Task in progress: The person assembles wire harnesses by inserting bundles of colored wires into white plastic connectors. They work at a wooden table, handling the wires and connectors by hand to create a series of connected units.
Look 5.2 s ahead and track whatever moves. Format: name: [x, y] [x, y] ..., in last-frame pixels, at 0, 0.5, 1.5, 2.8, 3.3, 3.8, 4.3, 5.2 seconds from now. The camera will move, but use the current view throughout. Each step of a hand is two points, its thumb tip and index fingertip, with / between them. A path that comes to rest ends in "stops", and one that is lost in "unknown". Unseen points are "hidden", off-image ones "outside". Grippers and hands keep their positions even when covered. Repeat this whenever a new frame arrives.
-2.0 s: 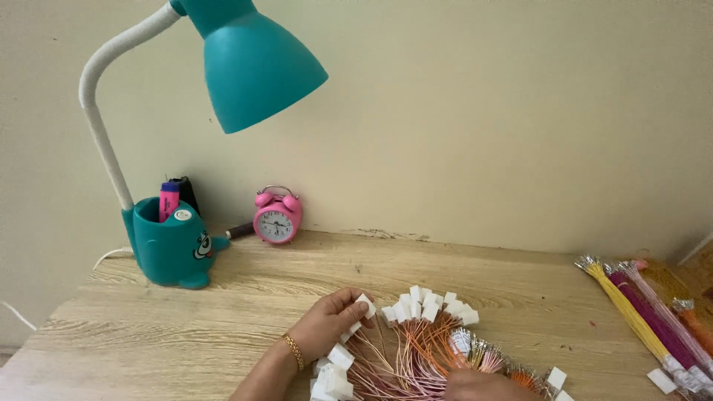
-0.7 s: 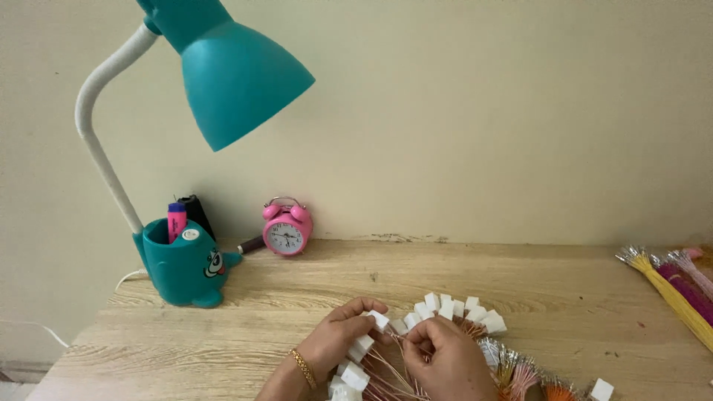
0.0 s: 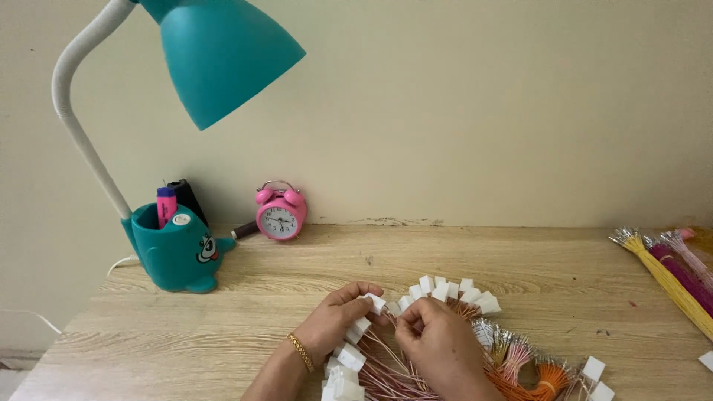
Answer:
white plastic connector with wires: [375, 303] [376, 299] [373, 302] [370, 302] [373, 305] [373, 303] [378, 306] [390, 297]
right hand: [403, 326]/[408, 329] [394, 312]/[399, 315] [392, 318]/[396, 320] [396, 319]/[395, 328] [393, 319]/[395, 324] [395, 320]/[395, 321] [390, 316]/[391, 323] [380, 338]/[388, 349]

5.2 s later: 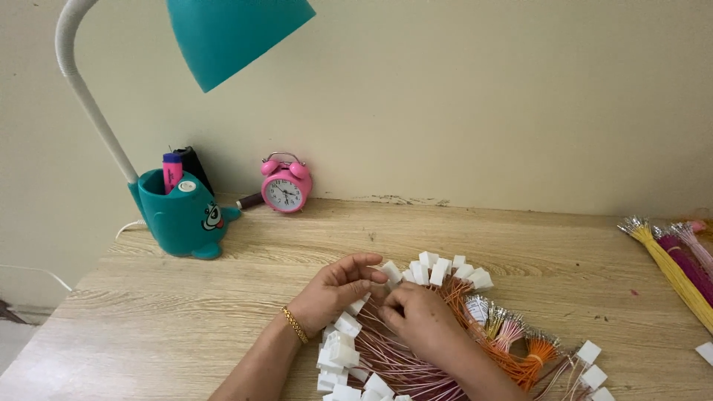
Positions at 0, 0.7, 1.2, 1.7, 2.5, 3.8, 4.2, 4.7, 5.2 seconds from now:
thin orange wire: hidden hidden hidden hidden outside [393, 296] [395, 287] [394, 288] [397, 296]
left hand: [369, 287]/[380, 261] [371, 279]/[382, 269] [374, 279]/[383, 273] [375, 278]/[384, 274] [376, 279]/[383, 274] [376, 279]/[382, 274] [378, 279]/[386, 274] [383, 285]/[383, 282] [377, 276]/[386, 277]
right hand: [379, 310]/[386, 321] [389, 300]/[392, 315] [420, 381]/[420, 387] outside outside [397, 301]/[402, 312] [400, 292]/[405, 303] [401, 298]/[401, 301] [405, 309]/[405, 314]

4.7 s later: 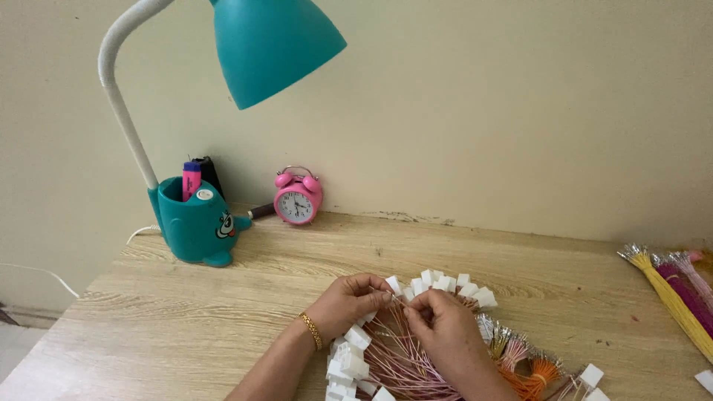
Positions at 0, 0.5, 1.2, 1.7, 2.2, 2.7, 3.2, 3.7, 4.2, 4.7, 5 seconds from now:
right hand: [409, 313]/[409, 315] [413, 323]/[413, 328] [409, 317]/[417, 324] [409, 315]/[416, 324] [408, 313]/[411, 324] [406, 314]/[406, 322] [405, 313]/[405, 318] [406, 309]/[405, 317] [401, 309]/[402, 319] [400, 318]/[398, 322] [408, 312]/[407, 299]

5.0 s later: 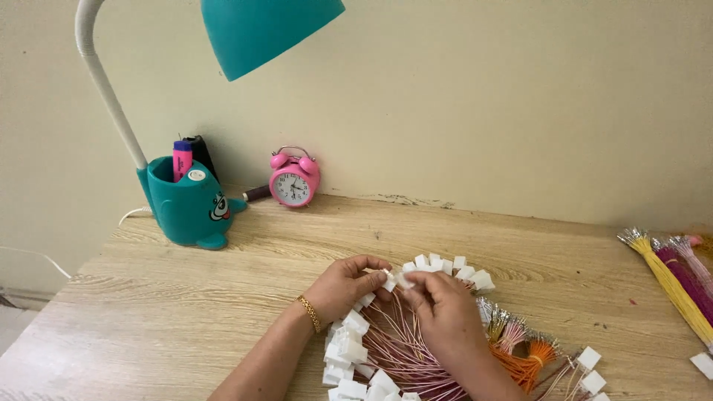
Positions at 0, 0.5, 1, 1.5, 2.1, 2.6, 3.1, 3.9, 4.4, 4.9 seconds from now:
white plastic connector with wires: hidden [369, 295] [369, 295] [372, 290] [378, 287] [378, 283] [380, 285] [381, 284] [385, 286] [393, 279]
thin orange wire: hidden [389, 294] [404, 288] [394, 296] [397, 297] [397, 294] [395, 294] [395, 294] [396, 295] hidden
left hand: [385, 275]/[389, 272] [382, 269]/[377, 271] [371, 290]/[381, 271] [378, 275]/[382, 283] [378, 275]/[386, 275] [378, 286]/[386, 278] [379, 287]/[387, 278] [379, 291]/[387, 271] [384, 291]/[389, 271] [378, 287]/[391, 266]
right hand: [406, 295]/[405, 282] [394, 300]/[391, 304] [406, 290]/[405, 301] [400, 297]/[407, 321] [405, 297]/[408, 321] [406, 297]/[408, 314] [400, 297]/[397, 309] [400, 298]/[396, 307] [397, 297]/[397, 297] [383, 318]/[386, 317]

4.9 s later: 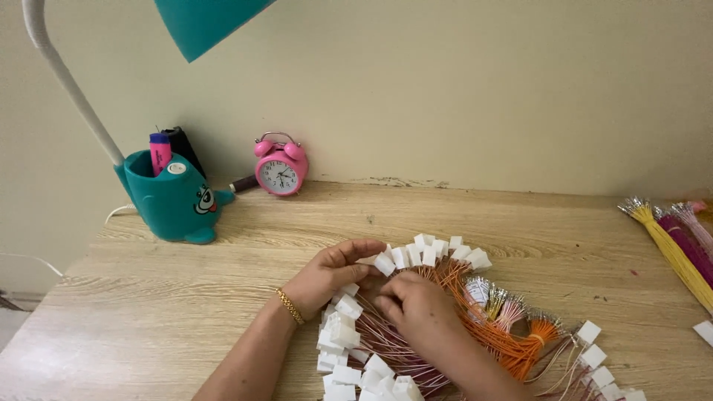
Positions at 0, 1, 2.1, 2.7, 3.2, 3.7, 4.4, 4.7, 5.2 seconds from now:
thin orange wire: hidden hidden outside [387, 273] [380, 274] [380, 280] [384, 275] [389, 281] [384, 286]
left hand: [370, 272]/[383, 249] [367, 265]/[377, 255] [370, 265]/[379, 255] [371, 268]/[379, 260] [372, 274]/[382, 260] [372, 275]/[377, 270] [375, 274]/[375, 271] [367, 271]/[378, 262] [366, 269]/[379, 259]
right hand: [377, 302]/[380, 301] [392, 289]/[389, 291] outside [392, 274]/[388, 280] [383, 283]/[379, 281] [379, 287]/[378, 295] [386, 279]/[389, 288] [391, 294]/[396, 304] [386, 294]/[396, 305]

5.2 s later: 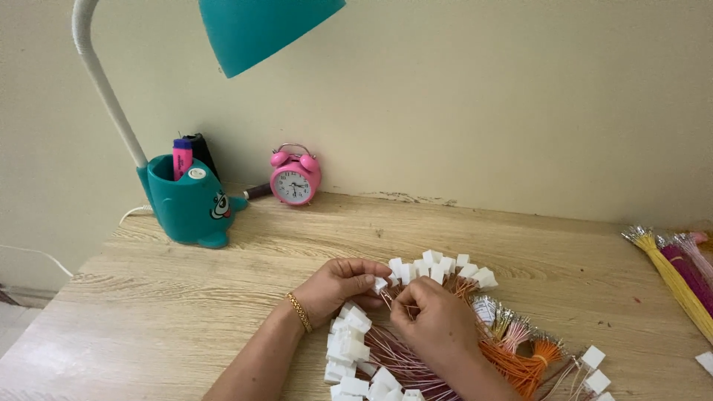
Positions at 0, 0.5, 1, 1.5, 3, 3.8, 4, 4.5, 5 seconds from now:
white plastic connector with wires: [380, 285] [378, 281] [380, 285] [381, 283] [394, 275] stops
left hand: [375, 281]/[388, 273] [378, 285]/[389, 269] [381, 287]/[386, 278] [381, 284]/[386, 276] [377, 274]/[374, 271] [376, 291]/[385, 283] [381, 285]/[389, 279] [390, 294]/[392, 283] [384, 290]/[394, 280]
right hand: [395, 307]/[404, 319] [398, 298]/[403, 306] [390, 297]/[394, 305] [395, 298]/[395, 302] [393, 301]/[395, 316] [388, 307]/[390, 323] [390, 308]/[391, 322] [417, 323]/[411, 334] outside

